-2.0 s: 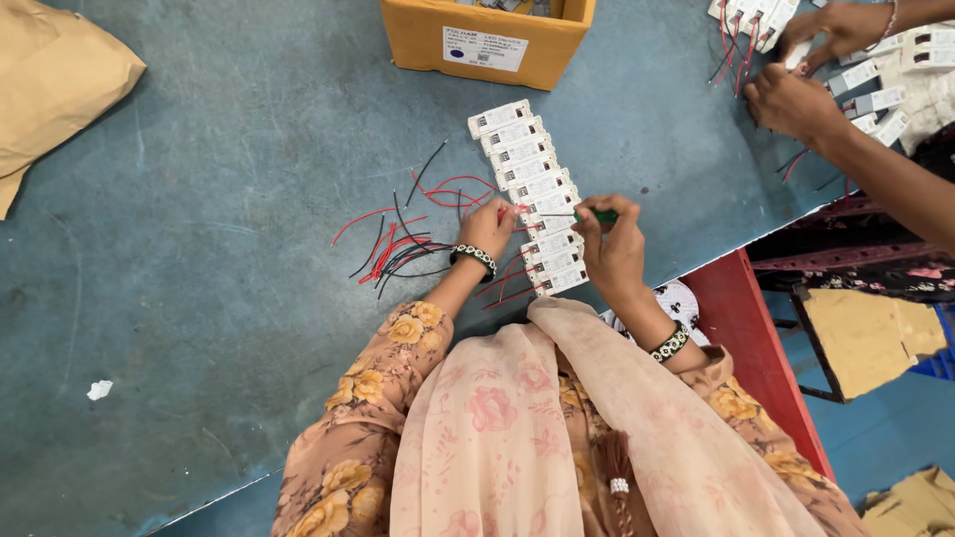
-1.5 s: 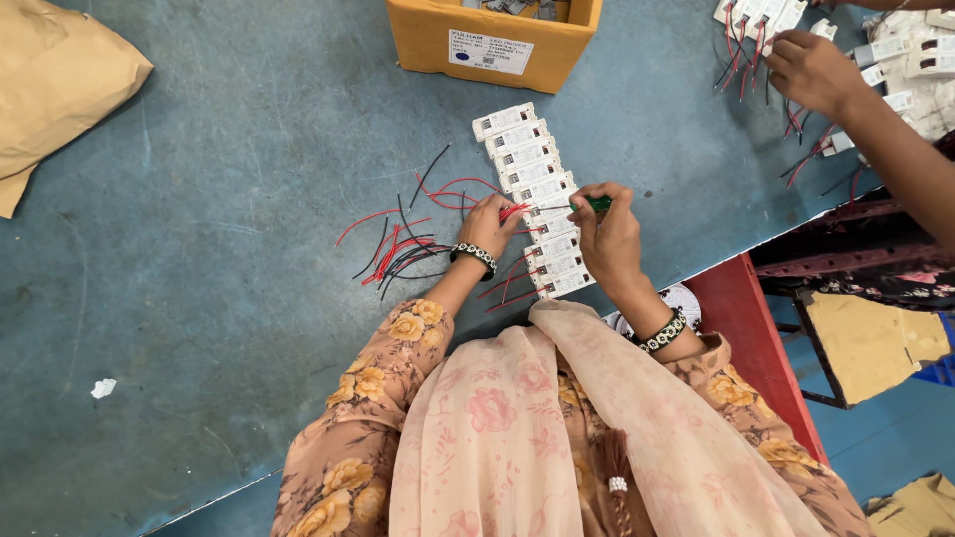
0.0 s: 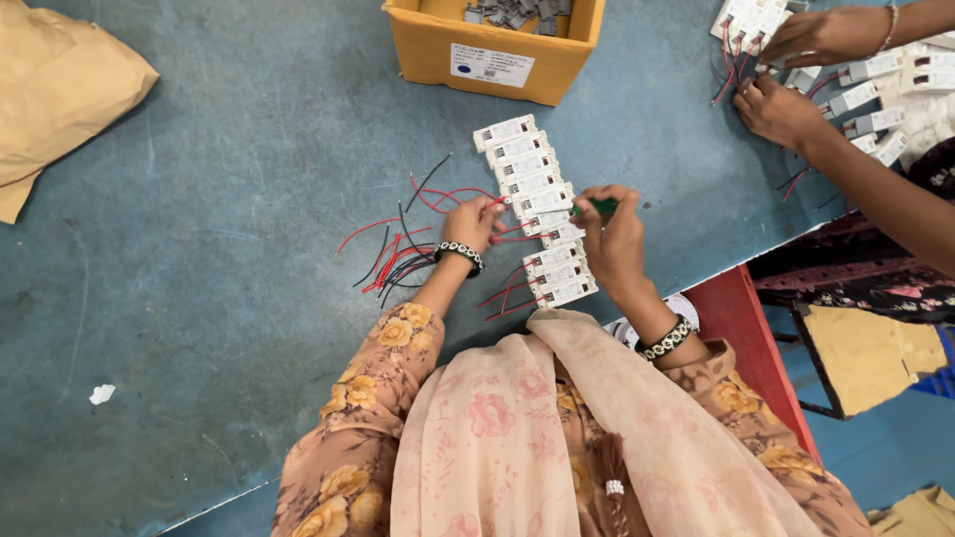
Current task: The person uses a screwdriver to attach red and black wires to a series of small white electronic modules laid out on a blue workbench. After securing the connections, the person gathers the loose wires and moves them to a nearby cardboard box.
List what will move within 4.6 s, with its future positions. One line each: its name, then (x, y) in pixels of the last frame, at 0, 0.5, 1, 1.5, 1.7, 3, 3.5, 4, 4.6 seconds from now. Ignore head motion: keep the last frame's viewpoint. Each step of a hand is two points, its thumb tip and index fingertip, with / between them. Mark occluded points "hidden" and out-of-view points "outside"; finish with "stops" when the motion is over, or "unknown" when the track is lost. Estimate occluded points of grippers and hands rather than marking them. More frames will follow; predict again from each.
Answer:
green-handled screwdriver: (583, 207) (570, 202) (569, 202) (562, 212) (560, 210) (569, 191) (558, 195) (548, 198) (550, 191)
short red wires: (494, 201) (504, 204) (510, 202) (518, 207) (518, 205) (505, 203) (509, 203) (510, 203) (500, 204)
left hand: (500, 208)/(499, 215) (515, 208)/(506, 205) (517, 208)/(506, 203) (524, 209)/(510, 203) (523, 208)/(509, 204) (510, 207)/(502, 208) (515, 207)/(504, 206) (514, 206)/(503, 203) (509, 201)/(500, 203)
right hand: (583, 200)/(603, 195) (568, 196)/(585, 190) (563, 196)/(583, 191) (556, 207)/(576, 204) (553, 205)/(574, 201) (567, 180)/(584, 176) (552, 190)/(569, 181) (539, 194)/(558, 187) (544, 186)/(560, 177)

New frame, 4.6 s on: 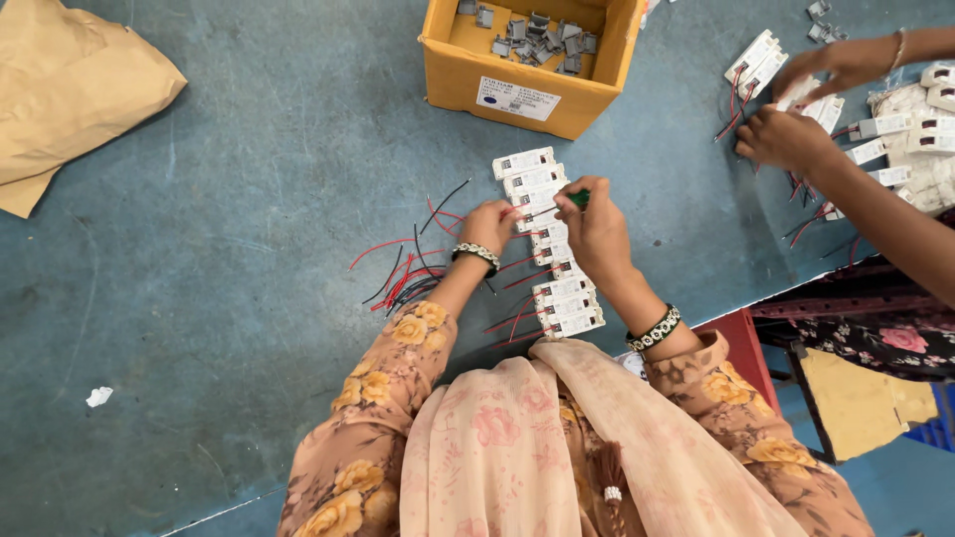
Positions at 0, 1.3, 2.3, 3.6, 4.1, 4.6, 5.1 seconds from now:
green-handled screwdriver: (566, 203) (557, 198) (551, 201) (575, 197) (559, 189) (556, 191) (546, 193)
short red wires: (512, 213) (503, 217) (510, 214) (489, 226) stops
short red wire: hidden hidden hidden (457, 223) (489, 200) (499, 201) (504, 201)
left hand: (521, 211)/(512, 213) (507, 217)/(502, 219) (510, 215)/(507, 218) (469, 217)/(458, 218) (490, 206)/(495, 199) (506, 206)/(501, 191) (507, 206)/(501, 188)
right hand: (560, 197)/(576, 190) (549, 191)/(566, 187) (542, 194)/(561, 190) (571, 184)/(589, 181) (558, 177)/(577, 173) (556, 178)/(574, 174) (539, 185)/(557, 177)

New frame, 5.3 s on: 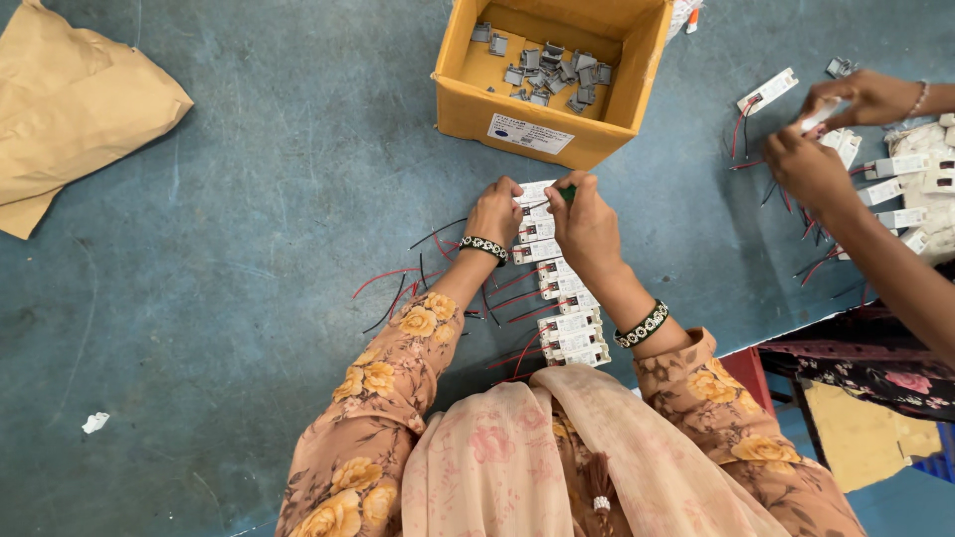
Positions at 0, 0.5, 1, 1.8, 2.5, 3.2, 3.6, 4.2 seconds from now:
green-handled screwdriver: (557, 197) (562, 197) (571, 194) (544, 191) (538, 199) stops
short red wire: (516, 206) (512, 208) (483, 216) (498, 208) (501, 210) (510, 206) (500, 207) (500, 206)
left hand: (517, 205)/(514, 191) (519, 209)/(510, 195) (470, 219)/(474, 201) (490, 210)/(490, 198) (495, 206)/(497, 198) (503, 197)/(501, 192) (500, 213)/(493, 193) (497, 205)/(495, 190)
right hand: (548, 191)/(568, 185) (555, 189)/(573, 182) (568, 181)/(585, 178) (538, 180)/(556, 175) (528, 194)/(544, 188) stops

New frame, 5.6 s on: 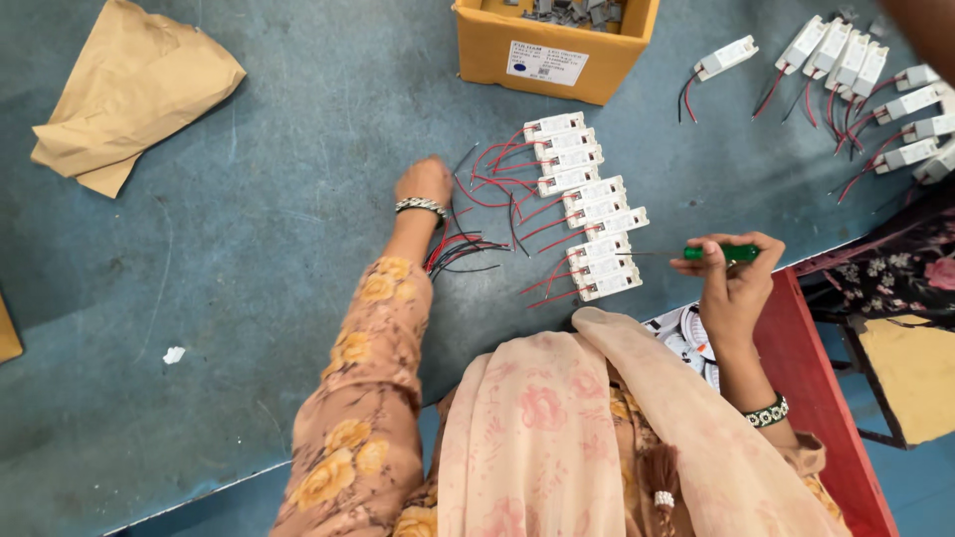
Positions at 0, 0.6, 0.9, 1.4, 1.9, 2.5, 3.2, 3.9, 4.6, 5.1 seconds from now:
green-handled screwdriver: (695, 254) (670, 281) (665, 297) (660, 305) (652, 307) (644, 298) (631, 294) (590, 268) (554, 284) (566, 280)
bunch of black wires: (463, 249) (479, 243) (474, 241) (455, 205) (447, 196) (439, 188) (438, 193) (475, 230) (460, 234) (447, 198)
left hand: (442, 172)/(438, 173) (474, 260)/(465, 241) (475, 247)/(473, 239) (469, 208)/(465, 205) (462, 192)/(465, 191) (448, 191)/(458, 195) (458, 203)/(453, 196) (488, 242)/(492, 250) (470, 243)/(479, 248) (464, 191)/(461, 216)
right hand: (711, 242)/(736, 241) (682, 271)/(702, 271) (679, 286)/(695, 287) (674, 296)/(688, 295) (665, 298)/(681, 296) (655, 289)/(670, 289) (641, 285)/(656, 283) (565, 264)/(578, 247) (537, 286)/(544, 282) (545, 286)/(545, 284)

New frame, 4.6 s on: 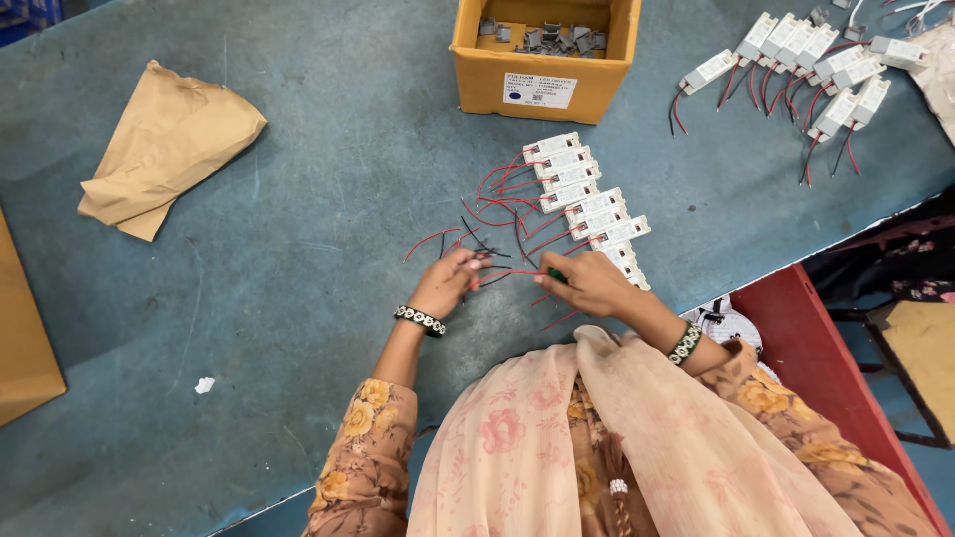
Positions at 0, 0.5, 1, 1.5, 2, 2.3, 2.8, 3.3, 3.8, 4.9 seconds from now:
green-handled screwdriver: (555, 274) (571, 268) (562, 273) (695, 210) (673, 219) (660, 220) (614, 240) (607, 240) (598, 239) (584, 247)
bunch of black wires: (476, 257) (451, 229) (517, 230) (540, 254) (564, 289) (557, 274) (563, 272) (567, 267) (564, 265) (564, 259)
left hand: (475, 261)/(487, 263) (451, 218)/(456, 240) (507, 205)/(532, 214) (538, 258)/(550, 260) (564, 298)/(570, 289) (557, 283)/(559, 275) (568, 284)/(556, 278) (573, 280)/(560, 274) (572, 279)/(559, 277) (569, 272)/(557, 268)
right hand: (538, 281)/(547, 275) (551, 279)/(554, 278) (535, 283)/(541, 296) (685, 201)/(685, 203) (664, 216)/(671, 208) (659, 222)/(680, 187) (618, 241)/(629, 211) (612, 243)/(617, 213) (604, 245)/(605, 214) (584, 251)/(588, 233)

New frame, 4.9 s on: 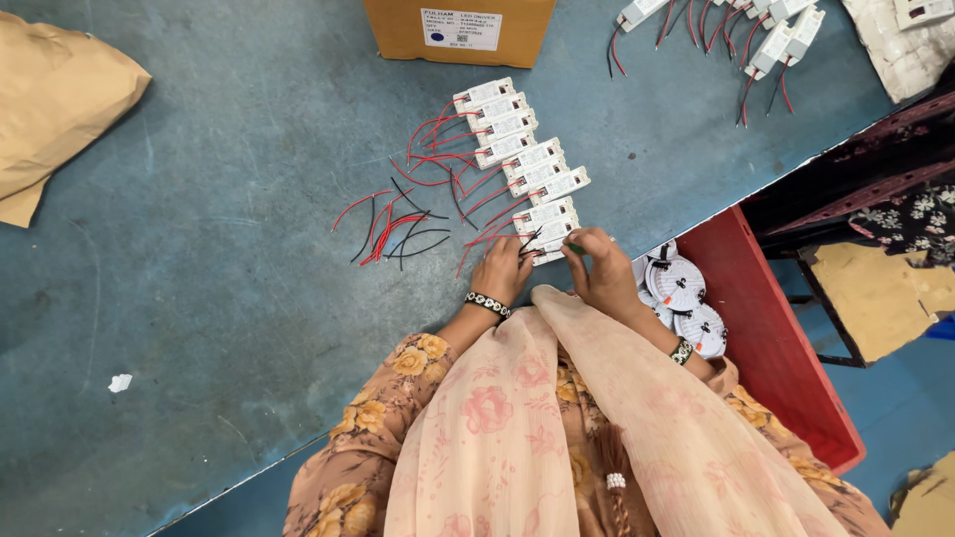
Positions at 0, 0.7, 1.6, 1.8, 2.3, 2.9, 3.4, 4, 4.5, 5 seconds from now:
green-handled screwdriver: (569, 246) (586, 235) (572, 233) (569, 233) (565, 241) (561, 246) (574, 224) (569, 228) (563, 232) (563, 235)
bunch of black wires: (528, 243) (528, 242) (518, 238) (517, 238) (521, 232) (527, 234) (505, 233) (508, 246) stops
left hand: (530, 258)/(518, 251) (528, 247)/(531, 248) (519, 249)/(514, 241) (517, 249)/(514, 242) (520, 247)/(512, 237) (526, 245)/(516, 237) (507, 237)/(505, 235) (513, 254)/(502, 246) stops
right hand: (564, 248)/(580, 235) (589, 234)/(607, 215) (571, 236)/(587, 214) (568, 236)/(583, 215) (559, 243)/(574, 232) (556, 248)/(573, 240) (575, 225)/(592, 210) (568, 231)/(584, 213) (562, 233)/(578, 215) (561, 236)/(577, 220)

